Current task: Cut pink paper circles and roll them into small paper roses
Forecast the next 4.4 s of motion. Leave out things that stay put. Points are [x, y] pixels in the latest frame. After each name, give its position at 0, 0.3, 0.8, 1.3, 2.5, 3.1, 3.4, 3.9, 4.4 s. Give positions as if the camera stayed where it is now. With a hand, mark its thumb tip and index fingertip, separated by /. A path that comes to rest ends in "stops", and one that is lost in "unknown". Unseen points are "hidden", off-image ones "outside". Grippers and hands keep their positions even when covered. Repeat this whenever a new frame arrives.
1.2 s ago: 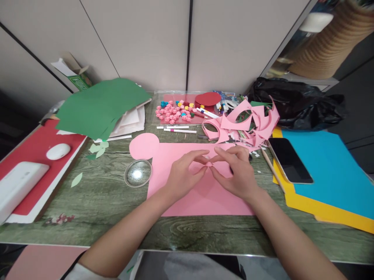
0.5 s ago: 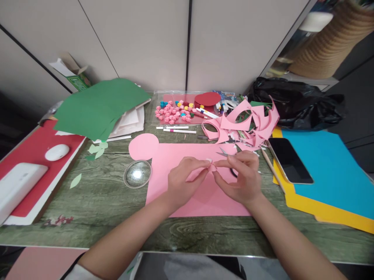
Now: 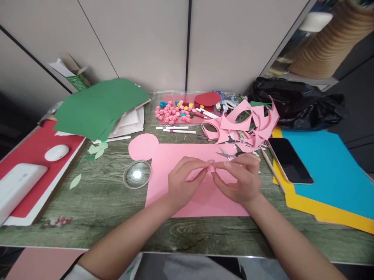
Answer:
left hand: [206, 169]/[210, 165] [205, 169]/[211, 164] [206, 168]/[211, 162] [208, 167]/[211, 161] [210, 170]/[215, 164] [211, 173]/[214, 165] [211, 174]/[214, 167] [212, 175]/[215, 167] [214, 177]/[217, 169]
right hand: [214, 168]/[218, 162] [213, 167]/[215, 164] [213, 165]/[221, 154] [215, 165]/[222, 150] [216, 162]/[214, 153] [218, 164]/[214, 161] [219, 165]/[214, 162] [219, 162]/[218, 156] [219, 169]/[219, 161]

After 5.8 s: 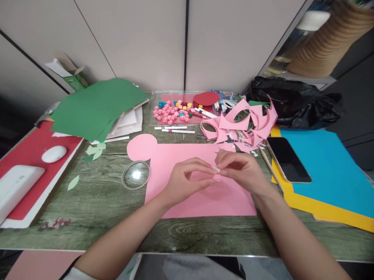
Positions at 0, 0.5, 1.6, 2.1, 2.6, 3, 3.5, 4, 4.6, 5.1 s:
small pink paper rose: [217, 176] [217, 178] [216, 176] [214, 173] [212, 170] [212, 170] [212, 170] [216, 178] [211, 166] [211, 170]
left hand: [216, 184]/[218, 175] [217, 186]/[219, 177] [215, 184]/[217, 174] [213, 180]/[216, 172] [210, 175]/[212, 169] [211, 176]/[212, 169] [211, 176]/[212, 170] [215, 183]/[218, 176] [211, 171]/[212, 168] [208, 173]/[216, 167]
right hand: [218, 173]/[218, 169] [219, 174]/[218, 171] [218, 171]/[215, 169] [216, 167]/[216, 168] [216, 165]/[214, 167] [219, 165]/[214, 165] [217, 168]/[213, 169] [220, 160]/[219, 162] [247, 139]/[252, 126] [215, 172]/[215, 167]

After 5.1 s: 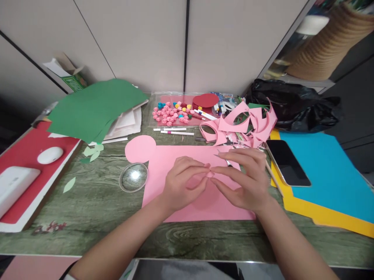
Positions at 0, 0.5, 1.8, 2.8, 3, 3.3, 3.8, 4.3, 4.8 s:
left hand: [207, 177]/[214, 172] [207, 178]/[214, 174] [205, 179]/[210, 173] [204, 173]/[205, 165] [203, 170]/[204, 168] [203, 169]/[203, 168] [205, 169]/[207, 169] stops

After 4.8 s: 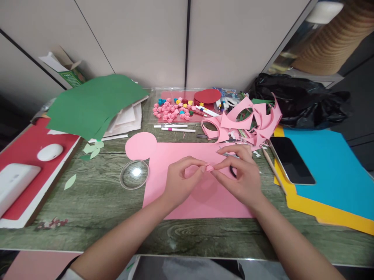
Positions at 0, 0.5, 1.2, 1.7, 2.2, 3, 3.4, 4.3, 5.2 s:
small pink paper rose: [209, 168] [211, 166] [209, 165] [210, 165] [206, 164] [197, 157] [201, 160] stops
wooden stick: [275, 171] [275, 171] [275, 171] [275, 171] [275, 171] [272, 166] [249, 160] [254, 177] [234, 185]
left hand: [205, 168]/[210, 167] [210, 169]/[210, 167] [208, 164]/[210, 164] [210, 170]/[210, 166] [206, 166]/[205, 164] [199, 156]/[200, 159] [202, 160]/[203, 161] stops
right hand: [213, 168]/[214, 170] [210, 168]/[214, 167] [208, 164]/[211, 168] [211, 167]/[215, 170] [210, 165]/[212, 162] [264, 159]/[269, 163] [245, 142]/[246, 137] [221, 167]/[215, 166] [213, 174]/[207, 165]

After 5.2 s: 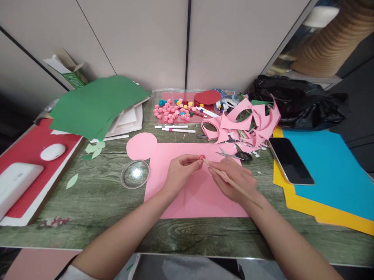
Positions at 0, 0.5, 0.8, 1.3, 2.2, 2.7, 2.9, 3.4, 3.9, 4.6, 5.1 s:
small pink paper rose: [202, 159] [204, 161] [207, 163] [204, 162] [204, 163] [203, 162] [203, 161] [207, 160] [208, 164] [207, 161] [203, 161]
wooden stick: [233, 184] [235, 188] [239, 192] [233, 198] [228, 173] [226, 177] [227, 175] [231, 175] [234, 183] [228, 178] [224, 175]
left hand: [203, 161]/[203, 158] [206, 163]/[206, 160] [208, 166]/[207, 163] [205, 164]/[205, 162] [208, 167]/[207, 165] [206, 166]/[204, 165] [207, 167]/[205, 164] [209, 167]/[209, 158] [208, 170]/[211, 162] [207, 166]/[210, 160] [202, 166]/[209, 162]
right hand: [212, 173]/[207, 164] [210, 174]/[213, 175] [207, 175]/[222, 184] [209, 176]/[206, 173] [204, 168]/[208, 157] [203, 166]/[207, 157] [205, 166]/[209, 153] [208, 164]/[211, 153] [210, 167]/[212, 155] [209, 164]/[211, 154] [204, 164]/[203, 157]

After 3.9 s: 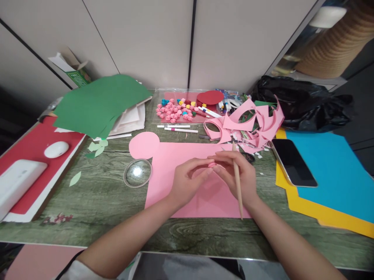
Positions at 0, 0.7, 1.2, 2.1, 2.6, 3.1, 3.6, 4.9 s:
wooden stick: [238, 184] [232, 179] [227, 175] [228, 171] [227, 173] [223, 181] [228, 175] [227, 179]
left hand: [212, 170]/[215, 163] [210, 167]/[213, 161] [205, 166]/[212, 162] [206, 166]/[214, 160] [208, 166]/[213, 168] [207, 172]/[215, 166] [206, 166]/[215, 163] [205, 170]/[214, 170]
right hand: [213, 167]/[216, 155] [212, 164]/[214, 154] [206, 164]/[206, 158] [207, 162]/[207, 153] [207, 166]/[206, 156] [206, 165]/[202, 158] [207, 163]/[209, 156] [208, 165]/[207, 162]

